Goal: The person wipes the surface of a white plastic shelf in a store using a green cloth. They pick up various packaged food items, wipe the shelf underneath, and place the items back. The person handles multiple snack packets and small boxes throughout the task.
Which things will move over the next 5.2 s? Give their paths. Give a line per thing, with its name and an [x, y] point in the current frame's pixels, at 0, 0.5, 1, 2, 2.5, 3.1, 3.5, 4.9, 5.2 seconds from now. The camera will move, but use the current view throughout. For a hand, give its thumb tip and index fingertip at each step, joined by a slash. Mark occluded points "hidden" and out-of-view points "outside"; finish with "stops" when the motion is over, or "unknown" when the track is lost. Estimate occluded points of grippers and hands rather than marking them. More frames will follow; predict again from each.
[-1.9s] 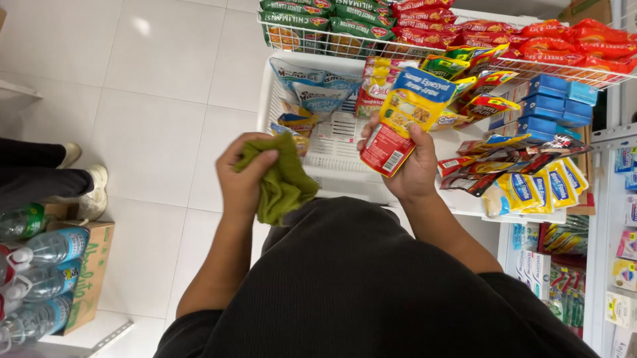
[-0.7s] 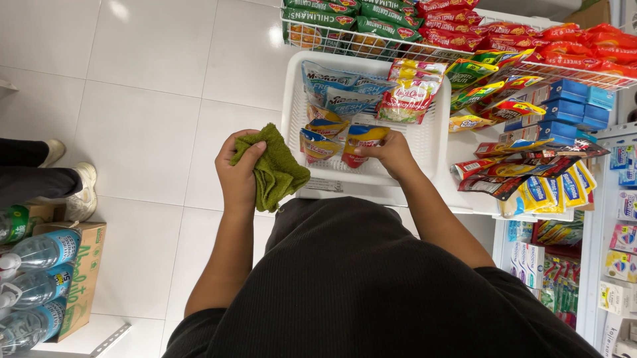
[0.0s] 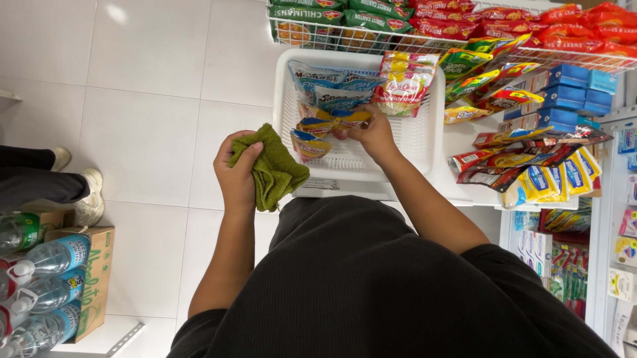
green cloth: [272, 167] [305, 168] [458, 183] [451, 142] [483, 121] [447, 75] [404, 106] [340, 177] [322, 188]
yellow, red and blue sauce pouch: [513, 136] [513, 136] [513, 136] [522, 129] [602, 94] [549, 140] [492, 102] [373, 188] [357, 199]
left hand: [265, 144]/[257, 133] [288, 160]/[275, 147] [479, 198]/[487, 137] [440, 155]/[431, 127] [516, 140]/[462, 104] [485, 83]/[443, 63] [432, 100]/[425, 101] [366, 193]/[345, 163] [346, 215]/[334, 169]
right hand: [340, 135]/[353, 110] [394, 149]/[395, 142] [442, 197]/[448, 176] [520, 127]/[523, 123] [636, 72]/[630, 76] [577, 128]/[565, 124] [490, 150]/[510, 93] [367, 198]/[361, 182] [343, 202]/[341, 193]

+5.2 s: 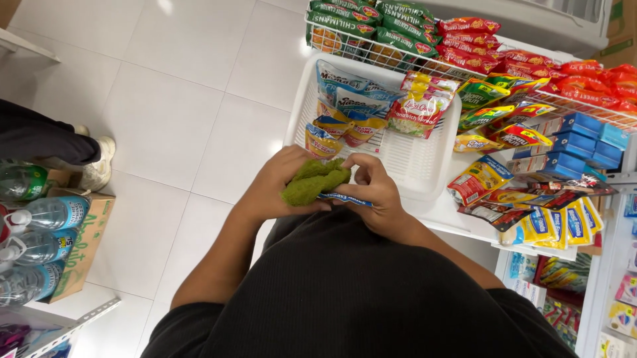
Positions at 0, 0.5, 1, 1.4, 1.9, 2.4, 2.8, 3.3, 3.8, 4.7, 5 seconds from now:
green cloth: [315, 181] [303, 153] [296, 134] [302, 133] [308, 131] [313, 136] [312, 132] [291, 120] [258, 119] [254, 116] [244, 111]
yellow, red and blue sauce pouch: [345, 198] [326, 166] [327, 135] [332, 126] [332, 125] [329, 119] [329, 115] [321, 119] stops
yellow, red and blue sauce pouch: [321, 141] [321, 141] [321, 141] [321, 141] [321, 141] [324, 152] [326, 148] [333, 153] [306, 139] stops
left hand: [332, 211]/[329, 165] [308, 159]/[302, 146] [308, 143]/[304, 129] [312, 144]/[305, 126] [308, 144]/[310, 125] [309, 145]/[311, 132] [309, 144]/[310, 132] [301, 140]/[288, 115] [275, 134]/[255, 115] [270, 130]/[250, 112] [256, 120]/[231, 98]
right hand: [333, 200]/[332, 191] [321, 165]/[319, 160] [346, 150]/[351, 134] [338, 154]/[341, 153] [333, 154]/[334, 149] [333, 153]/[334, 147] [334, 144]/[339, 147] [338, 162]/[336, 145] [315, 145]/[316, 139] [331, 152]/[329, 145] [344, 165]/[340, 161]

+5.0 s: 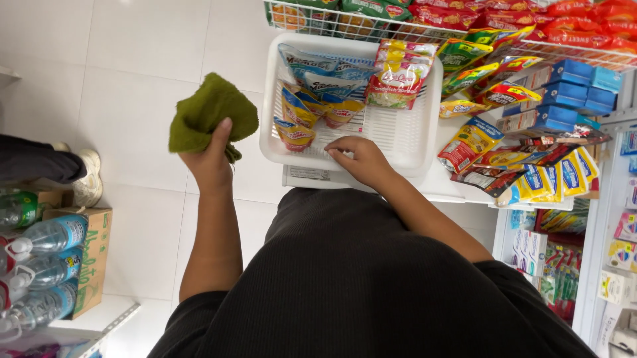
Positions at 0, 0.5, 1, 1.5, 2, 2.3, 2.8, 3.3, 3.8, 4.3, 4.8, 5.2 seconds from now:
green cloth: [213, 114] [383, 117] [503, 118] [477, 125] [625, 105] [586, 109] [495, 137] [431, 105] [392, 124] [336, 96] [346, 179] [352, 168]
yellow, red and blue sauce pouch: [508, 158] [508, 158] [518, 134] [551, 130] [595, 116] [635, 104] [565, 91] [448, 128] [387, 127] [345, 126] [346, 119] [343, 114]
left hand: [227, 122]/[195, 103] [393, 135]/[381, 99] [509, 131]/[498, 118] [484, 137]/[476, 118] [629, 133]/outside [590, 138]/[612, 93] [525, 139]/[504, 100] [440, 92]/[437, 65] [376, 111]/[394, 103] [340, 101]/[342, 71] [372, 171]/[345, 162] [371, 157]/[349, 128]
right hand: [331, 151]/[325, 147] [422, 169]/[415, 166] [539, 139]/[530, 129] [569, 124]/[560, 122] outside outside/[623, 61] [549, 117]/[548, 91] [443, 156]/[450, 117] [358, 132]/[364, 117] [342, 140]/[353, 121] [334, 144]/[354, 108] [342, 129]/[350, 116]

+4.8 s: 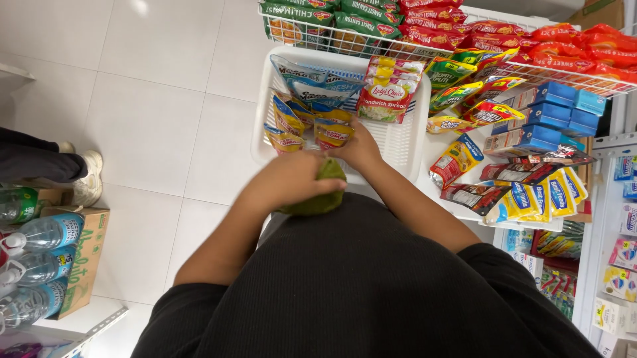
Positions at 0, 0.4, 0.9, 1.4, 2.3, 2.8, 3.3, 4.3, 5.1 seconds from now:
green cloth: [320, 191] [332, 181] [335, 179] [336, 179] [458, 152] [484, 155] [520, 171] [491, 173] [477, 172]
yellow, red and blue sauce pouch: [540, 134] [540, 134] [540, 134] [540, 134] [540, 134] [551, 132] [627, 149] [503, 135] [520, 134]
left hand: [344, 185]/[323, 175] [349, 171]/[333, 143] [352, 165]/[333, 135] [354, 168]/[337, 137] [464, 160]/[462, 137] [472, 167]/[479, 129] [499, 183]/[546, 138] [504, 190]/[514, 156] [494, 194]/[499, 152]
right hand: [318, 157]/[341, 123] [329, 143]/[339, 131] [333, 135]/[336, 122] [335, 145]/[341, 117] [579, 189]/[580, 184] [576, 176]/[576, 170] [615, 168]/[621, 153] [470, 153]/[424, 159] [504, 133]/[464, 131]

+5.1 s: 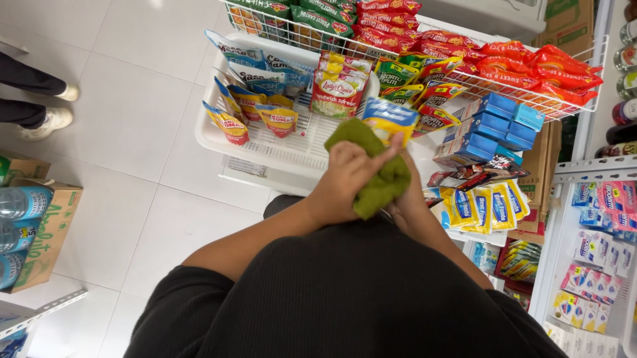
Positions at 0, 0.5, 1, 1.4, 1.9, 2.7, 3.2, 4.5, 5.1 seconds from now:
green cloth: [372, 167] [384, 155] [339, 150] [291, 147] [211, 139] [272, 152] [277, 154] [282, 152] [293, 134]
yellow, red and blue sauce pouch: [388, 126] [410, 164] [358, 174] [338, 134] [300, 124] [297, 102] [295, 105] [291, 109] [300, 113]
left hand: [389, 191]/[390, 148] [391, 175]/[395, 140] [364, 143]/[371, 151] [322, 140]/[312, 132] [220, 125]/[217, 127] [293, 156]/[276, 132] [295, 154]/[283, 140] [295, 163]/[292, 139] [287, 147]/[287, 123]
right hand: [410, 135]/[382, 131] [447, 139]/[415, 146] [341, 209]/[390, 119] [330, 131]/[341, 99] [301, 126]/[304, 111] [302, 100]/[302, 93] [300, 105]/[297, 94] [349, 124]/[343, 100] [304, 125]/[307, 111]

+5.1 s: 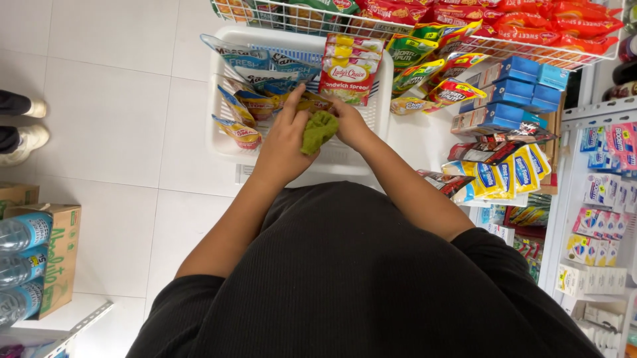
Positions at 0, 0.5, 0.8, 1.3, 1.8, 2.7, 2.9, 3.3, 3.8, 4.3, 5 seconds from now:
green cloth: [320, 131] [318, 137] [318, 137] [409, 228] [445, 233] [435, 170] [465, 159] [396, 108] [448, 126] [448, 153] [500, 174]
yellow, red and blue sauce pouch: [313, 102] [310, 102] [311, 102] [333, 89] stops
black and red sauce pouch: [446, 183] [446, 183] [446, 183] [446, 183] [446, 183] [463, 154] [392, 138] [476, 159] [507, 150] [512, 110] [522, 116]
left hand: [315, 146]/[312, 120] [319, 146]/[315, 122] [319, 145]/[316, 121] [400, 236]/[431, 219] [438, 241]/[460, 227] [448, 167]/[434, 137] [509, 187]/[510, 147] [412, 106]/[401, 78] [473, 148]/[475, 101] [476, 152]/[476, 139] [508, 210]/[539, 185]
right hand: [318, 114]/[318, 98] [312, 110]/[313, 92] [322, 113]/[321, 96] [345, 135]/[336, 127] [403, 158]/[399, 148] [479, 130]/[463, 135] [451, 130]/[426, 115] [524, 145]/[476, 115] [539, 129]/[506, 101] [525, 157]/[504, 103] [497, 139]/[467, 113]

